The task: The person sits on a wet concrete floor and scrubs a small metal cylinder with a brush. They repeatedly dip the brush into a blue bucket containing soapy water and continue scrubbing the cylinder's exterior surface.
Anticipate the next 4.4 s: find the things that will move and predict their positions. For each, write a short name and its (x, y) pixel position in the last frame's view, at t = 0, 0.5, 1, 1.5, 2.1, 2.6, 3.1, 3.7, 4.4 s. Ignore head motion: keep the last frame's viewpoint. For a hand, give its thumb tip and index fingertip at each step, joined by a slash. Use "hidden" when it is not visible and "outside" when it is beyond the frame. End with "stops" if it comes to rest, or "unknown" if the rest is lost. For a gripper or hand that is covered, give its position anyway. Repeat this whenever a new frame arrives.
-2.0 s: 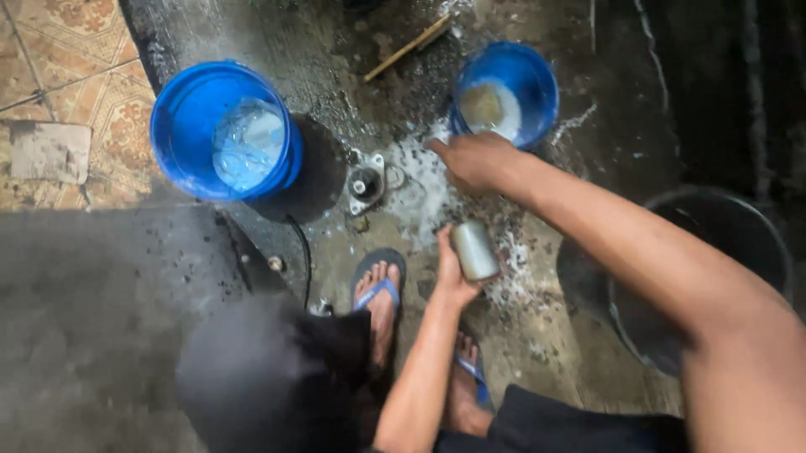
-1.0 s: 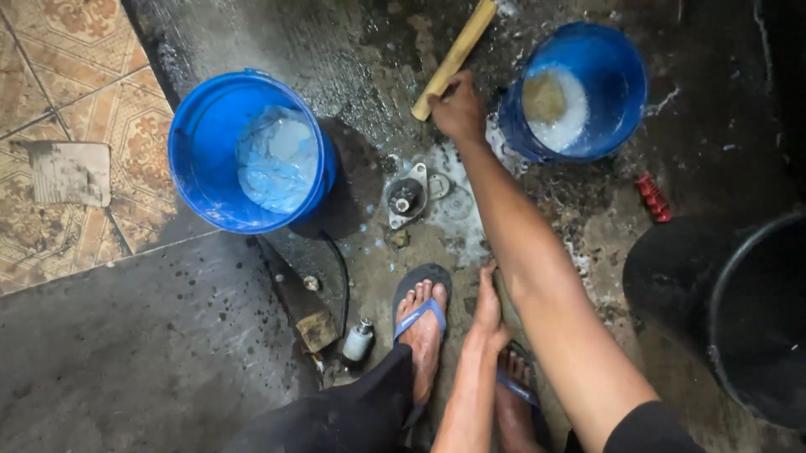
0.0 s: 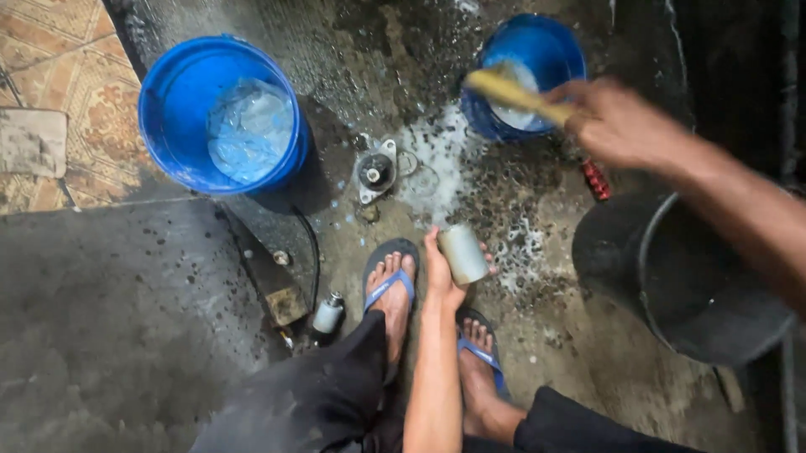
small metal cylinder: (462, 254) (474, 259) (487, 257) (525, 262) (539, 283) (554, 285) (560, 304) (562, 301) (575, 302)
wooden-handled scrub brush: (529, 101) (562, 116) (590, 128) (615, 313) (590, 333) (576, 330) (601, 362) (582, 351) (610, 360)
left hand: (435, 227)/(472, 236) (449, 230)/(487, 242) (461, 226)/(500, 240) (494, 225)/(542, 247) (532, 243)/(541, 245) (548, 261)/(558, 269) (563, 280)/(563, 289) (566, 275)/(563, 278) (573, 273)/(580, 284)
right hand: (568, 120)/(548, 107) (543, 113)/(541, 101) (604, 109)/(590, 114) (615, 327)/(622, 310) (579, 320)/(566, 350) (579, 321)/(565, 350) (594, 315)/(579, 335) (571, 336)/(561, 350) (590, 327)/(575, 338)

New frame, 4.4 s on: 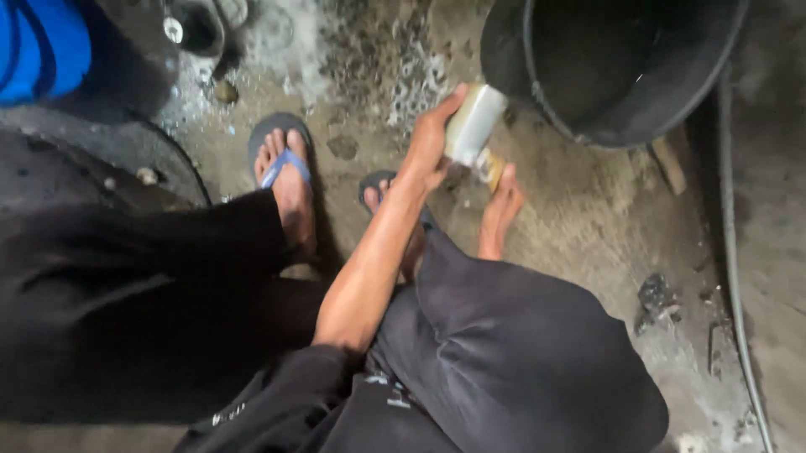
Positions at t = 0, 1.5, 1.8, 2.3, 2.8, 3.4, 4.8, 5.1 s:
small metal cylinder: (475, 125) (469, 144) (465, 152) (458, 149) (458, 151) (467, 149) stops
wooden-handled scrub brush: (494, 171) (478, 166) (478, 168) (477, 166) (494, 159) (505, 151) stops
left hand: (463, 90)/(479, 102) (463, 102)/(465, 128) (464, 116)/(464, 147) (452, 117)/(466, 132) (453, 114)/(468, 127) (471, 107)/(479, 126) (475, 106)/(474, 104) (472, 111)/(464, 100)
right hand: (506, 150)/(495, 168) (506, 157)/(498, 176) (508, 157)/(500, 175) (504, 160)/(494, 180) (521, 157)/(510, 182) (530, 148)/(519, 174) (530, 105)/(516, 135) (527, 148)/(510, 169)

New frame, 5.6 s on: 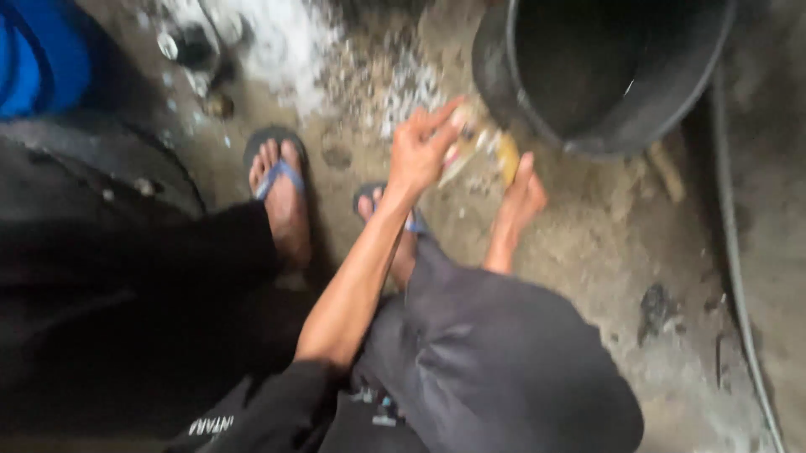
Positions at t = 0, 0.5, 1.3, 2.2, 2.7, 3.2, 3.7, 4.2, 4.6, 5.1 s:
small metal cylinder: (461, 148) (468, 158) (452, 166) (380, 110) (332, 97) (335, 98) (413, 116) (413, 113) (424, 121) (434, 125)
wooden-handled scrub brush: (506, 159) (520, 151) (511, 182) outside outside outside (480, 146) (465, 143) (461, 140) (463, 162)
left hand: (459, 124)/(458, 99) (478, 142)/(483, 139) (449, 134)/(421, 113) (347, 74)/(383, 65) (296, 81)/(310, 50) (303, 77)/(303, 42) (390, 89)/(402, 83) (392, 87)/(401, 72) (412, 95)/(423, 95) (416, 95)/(424, 87)
right hand: (528, 159)/(508, 186) (533, 162)/(504, 162) (521, 185)/(495, 171) (472, 2)/(460, 15) unknown

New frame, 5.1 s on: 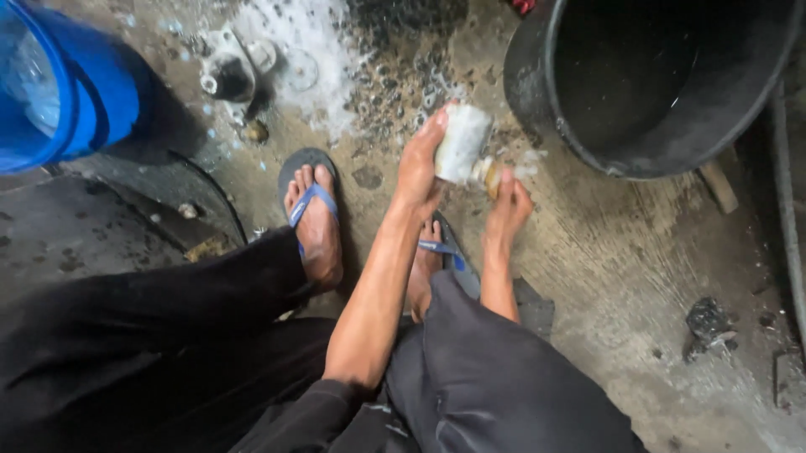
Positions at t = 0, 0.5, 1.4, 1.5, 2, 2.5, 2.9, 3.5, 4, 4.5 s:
wooden-handled scrub brush: (492, 177) (501, 182) (474, 191) (491, 183) (475, 186) (470, 188) (507, 182) (484, 198) (492, 184) (496, 184)
left hand: (443, 115)/(452, 104) (453, 118)/(459, 97) (461, 121)/(464, 98) (458, 117)/(458, 92) (451, 121)/(452, 98) (449, 120)/(461, 99) (459, 120)/(484, 117) (461, 123)/(490, 126) (454, 119)/(484, 121) (448, 121)/(474, 122)
right hand: (503, 173)/(496, 192) (516, 177)/(513, 183) (512, 172)/(516, 188) (519, 172)/(523, 189) (511, 177)/(512, 188) (519, 168)/(521, 189) (529, 186)/(520, 198) (530, 178)/(515, 195) (520, 178)/(512, 196) (517, 180)/(503, 197)

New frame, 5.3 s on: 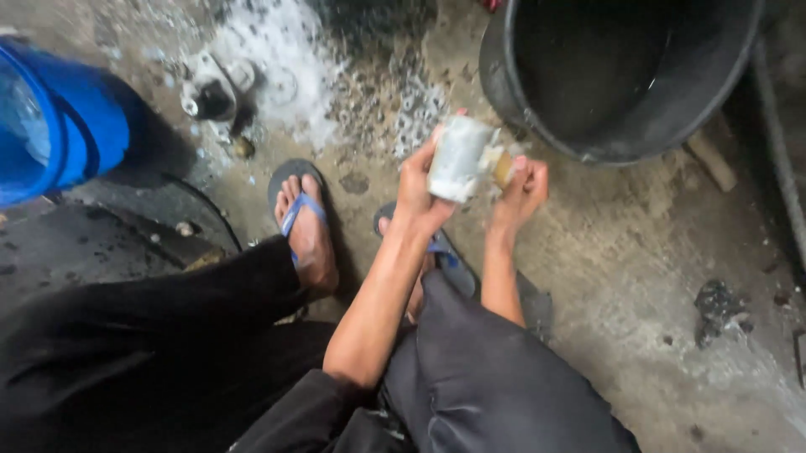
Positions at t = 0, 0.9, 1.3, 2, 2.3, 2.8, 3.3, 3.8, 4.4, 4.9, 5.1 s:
small metal cylinder: (460, 159) (467, 172) (465, 174) (463, 176) (462, 169) (463, 175) (467, 177) (466, 165) (444, 154) (447, 154) (451, 156)
wooden-handled scrub brush: (501, 167) (507, 178) (512, 173) (490, 188) (484, 182) (484, 195) (499, 178) (511, 172) (468, 188) (478, 178) (493, 174)
left hand: (441, 119)/(465, 116) (456, 140)/(478, 129) (454, 144)/(475, 133) (450, 145)/(467, 131) (448, 145)/(466, 130) (455, 138)/(480, 140) (457, 136)/(470, 121) (460, 142)/(461, 114) (433, 131)/(430, 101) (445, 134)/(442, 123) (446, 136)/(444, 124)
right hand: (525, 158)/(520, 175) (538, 169)/(526, 180) (537, 166)/(527, 181) (523, 167)/(522, 187) (529, 169)/(528, 190) (524, 174)/(531, 192) (537, 158)/(537, 180) (533, 164)/(525, 182) (498, 167)/(500, 182) (498, 168)/(501, 180) (511, 172)/(512, 183)

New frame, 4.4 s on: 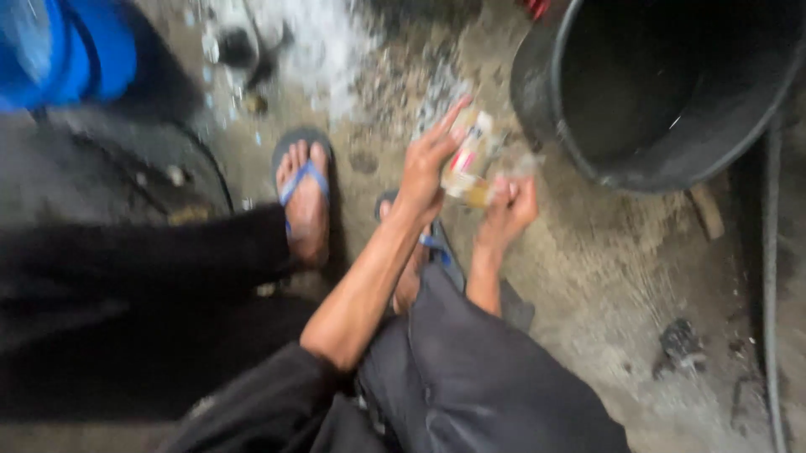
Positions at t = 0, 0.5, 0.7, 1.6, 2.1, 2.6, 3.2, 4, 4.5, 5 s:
small metal cylinder: (466, 154) (467, 154) (470, 157) (449, 149) (459, 136) (459, 145) (460, 149) (471, 153) (478, 161) (475, 164)
wooden-handled scrub brush: (477, 193) (488, 184) (502, 183) (473, 190) (489, 176) (494, 181) (497, 179) (499, 185) (525, 176) (525, 177)
left hand: (461, 128)/(463, 97) (469, 134)/(468, 122) (471, 135)/(469, 124) (443, 127)/(445, 122) (437, 125)/(445, 108) (432, 128)/(437, 107) (437, 126)/(452, 119) (451, 127)/(467, 139) (465, 137)/(474, 157) (466, 135)/(471, 154)
right hand: (512, 177)/(509, 193) (511, 179)/(510, 190) (520, 184)/(519, 196) (500, 184)/(501, 198) (505, 179)/(498, 192) (506, 180)/(504, 195) (516, 179)/(508, 188) (527, 177)/(519, 194) (548, 184)/(542, 196) (552, 183)/(550, 201)

